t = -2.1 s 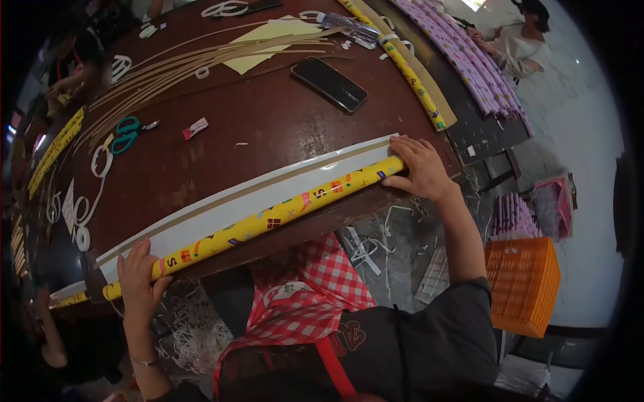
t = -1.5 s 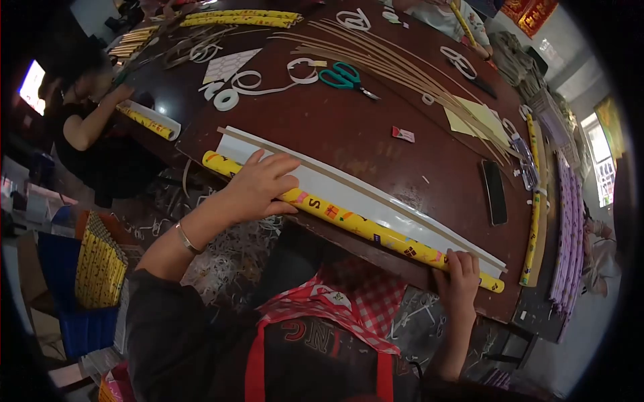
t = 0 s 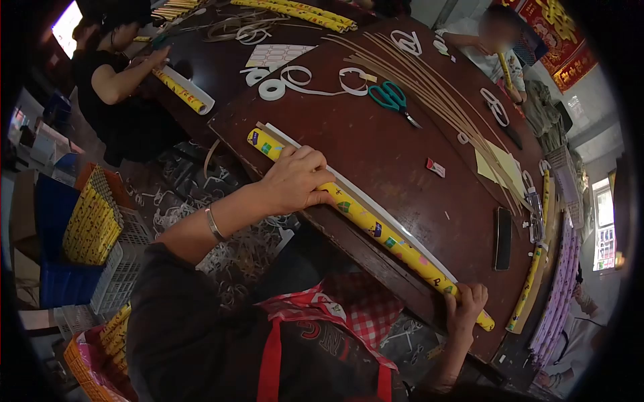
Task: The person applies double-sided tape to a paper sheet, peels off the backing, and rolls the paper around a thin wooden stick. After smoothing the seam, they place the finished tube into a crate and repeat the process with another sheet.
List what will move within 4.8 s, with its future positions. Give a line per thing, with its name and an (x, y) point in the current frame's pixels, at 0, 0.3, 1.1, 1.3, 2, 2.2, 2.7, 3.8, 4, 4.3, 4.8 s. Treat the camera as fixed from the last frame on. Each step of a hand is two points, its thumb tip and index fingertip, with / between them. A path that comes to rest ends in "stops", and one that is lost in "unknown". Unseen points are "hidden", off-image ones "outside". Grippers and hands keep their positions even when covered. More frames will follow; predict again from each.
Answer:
yellow patterned paper tube: (382, 233) (383, 231) (399, 228) (405, 227) (410, 205) (409, 206) (407, 207) (410, 217) (411, 218) (414, 223) (399, 216)
left hand: (331, 207)/(329, 180) (328, 203)/(326, 180) (341, 173)/(339, 154) (348, 164)/(345, 143) (377, 138)/(369, 124) (398, 199)/(404, 167) (380, 226)/(398, 180) (382, 242)/(400, 188) (410, 276)/(435, 228) (407, 277)/(435, 234) (398, 271)/(423, 224)
right hand: (445, 296)/(460, 287) (445, 295)/(461, 286) (459, 278)/(468, 278) (463, 270)/(469, 274) (446, 255)/(461, 242) (446, 254)/(460, 243) (443, 260)/(460, 249) (438, 260)/(454, 250) (437, 260)/(454, 249) (445, 271)/(463, 258) (457, 289)/(474, 279)

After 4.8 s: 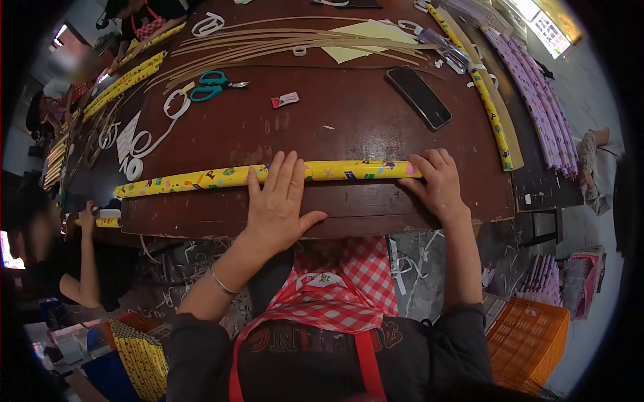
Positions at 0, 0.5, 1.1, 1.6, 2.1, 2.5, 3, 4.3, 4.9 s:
yellow patterned paper tube: (274, 173) (291, 173) (303, 177) (308, 181) (309, 181) (274, 182) (231, 215) (198, 279) (118, 394)
left hand: (320, 215)/(298, 161) (406, 221)/(412, 172) (302, 192)/(298, 168) (304, 193)/(302, 169) (303, 193)/(299, 169) (298, 194)/(289, 163) (278, 231)/(262, 206) (192, 324)/(185, 321) outside
right hand: (403, 181)/(412, 159) (405, 180)/(413, 160) (332, 218)/(345, 164) (361, 214)/(384, 167) (420, 201)/(449, 169) (369, 194)/(374, 165) (390, 203)/(390, 179) (217, 240)/(206, 233) (215, 279)/(188, 268)

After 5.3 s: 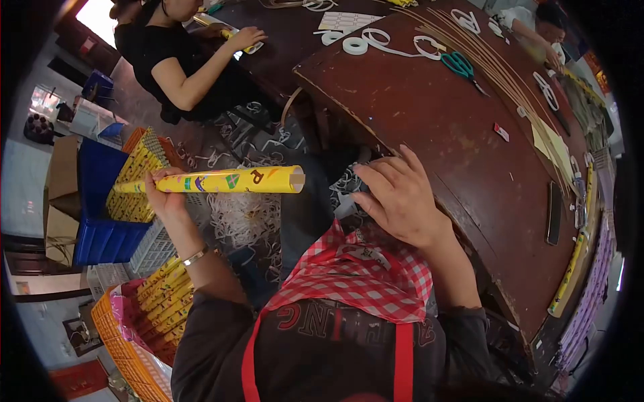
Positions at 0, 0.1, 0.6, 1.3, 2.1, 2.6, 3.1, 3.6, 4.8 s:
yellow patterned paper tube: (184, 183) (186, 184) (210, 186) (214, 186) (209, 189) (211, 173) (190, 175) (214, 208) (216, 187)
left hand: (145, 172)/(151, 178) (153, 170)/(160, 176) (171, 163)/(177, 170) (164, 166)/(169, 170) (150, 179)/(158, 176) (191, 157)/(198, 162) (193, 162)/(200, 169) (119, 182)/(123, 185) (161, 172)/(168, 180)
right hand: (359, 197)/(359, 167) (350, 198)/(350, 166) (337, 211)/(328, 191) (347, 213)/(342, 203) (338, 221)/(339, 207) (305, 205)/(290, 168) (310, 213)/(306, 192) (346, 232)/(338, 212) (329, 196)/(309, 173)

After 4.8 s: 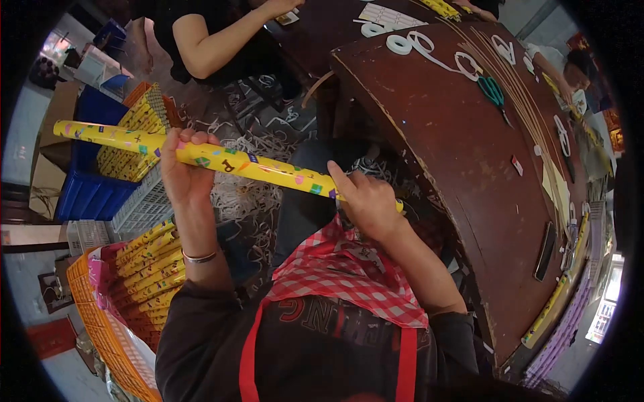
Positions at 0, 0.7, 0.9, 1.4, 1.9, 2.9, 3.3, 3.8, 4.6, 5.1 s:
yellow patterned paper tube: (229, 161) (121, 197) (79, 223) (186, 214) (186, 278) (227, 372) (223, 370) hidden hidden hidden
left hand: (168, 133)/(175, 143) (60, 186)/(64, 175) (83, 196)/(75, 190) (182, 233)/(172, 221) (184, 286)/(177, 277) (206, 371)/(201, 373) (194, 367)/(197, 371) (152, 304)/(146, 315) (135, 280)/(128, 297) (131, 272)/(125, 288)
right hand: (346, 191)/(332, 164) (380, 202)/(372, 181) (372, 210)/(367, 196) (366, 211)/(367, 202) (362, 214)/(359, 202) (360, 216)/(357, 202) (361, 221)/(360, 210) (369, 228)/(368, 218) (355, 231)/(358, 224) (356, 229)/(357, 220)

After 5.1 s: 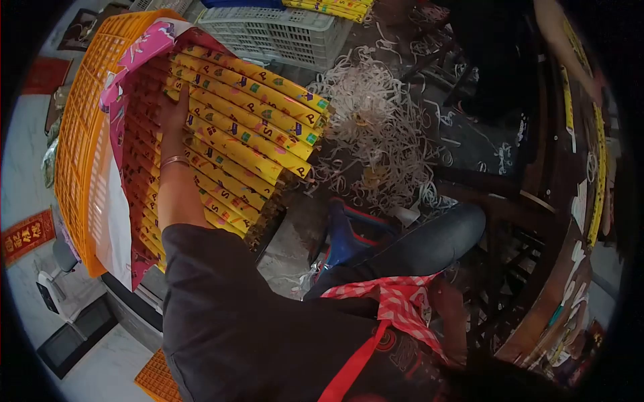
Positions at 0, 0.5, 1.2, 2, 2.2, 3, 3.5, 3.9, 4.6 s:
left hand: (187, 85)/(158, 92) (229, 82)/(189, 76) (235, 86)/(201, 78) (233, 114)/(205, 105) (357, 200)/(337, 177) (359, 259)/(357, 247) (207, 307)/(210, 283) (203, 292)/(220, 279) (253, 284)/(242, 277)
right hand: (433, 286)/(437, 277) (431, 287)/(435, 280) (431, 286)/(434, 277) (433, 281)/(434, 272) (434, 274)/(435, 270) (426, 274)/(429, 267) (428, 272)/(430, 265) (423, 283)/(424, 276) (441, 278)/(442, 272)

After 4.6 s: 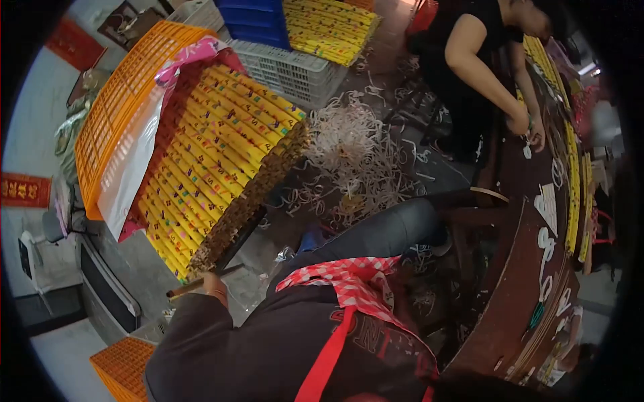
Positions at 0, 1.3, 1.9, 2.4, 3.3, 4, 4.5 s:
curled yellow patterned paper sheet: hidden hidden (319, 47) (322, 49) (456, 98) hidden (529, 313)
left hand: (226, 278)/(218, 271) (354, 128)/(354, 130) (347, 63)/(347, 61) (343, 58)/(344, 55) (456, 158)/(472, 160) unknown
right hand: (402, 278)/(405, 274) (506, 232)/(525, 211) (506, 197)/(518, 173) (505, 190)/(515, 165) (503, 231)/(526, 211) (451, 332)/(472, 316) (409, 356)/(436, 350)

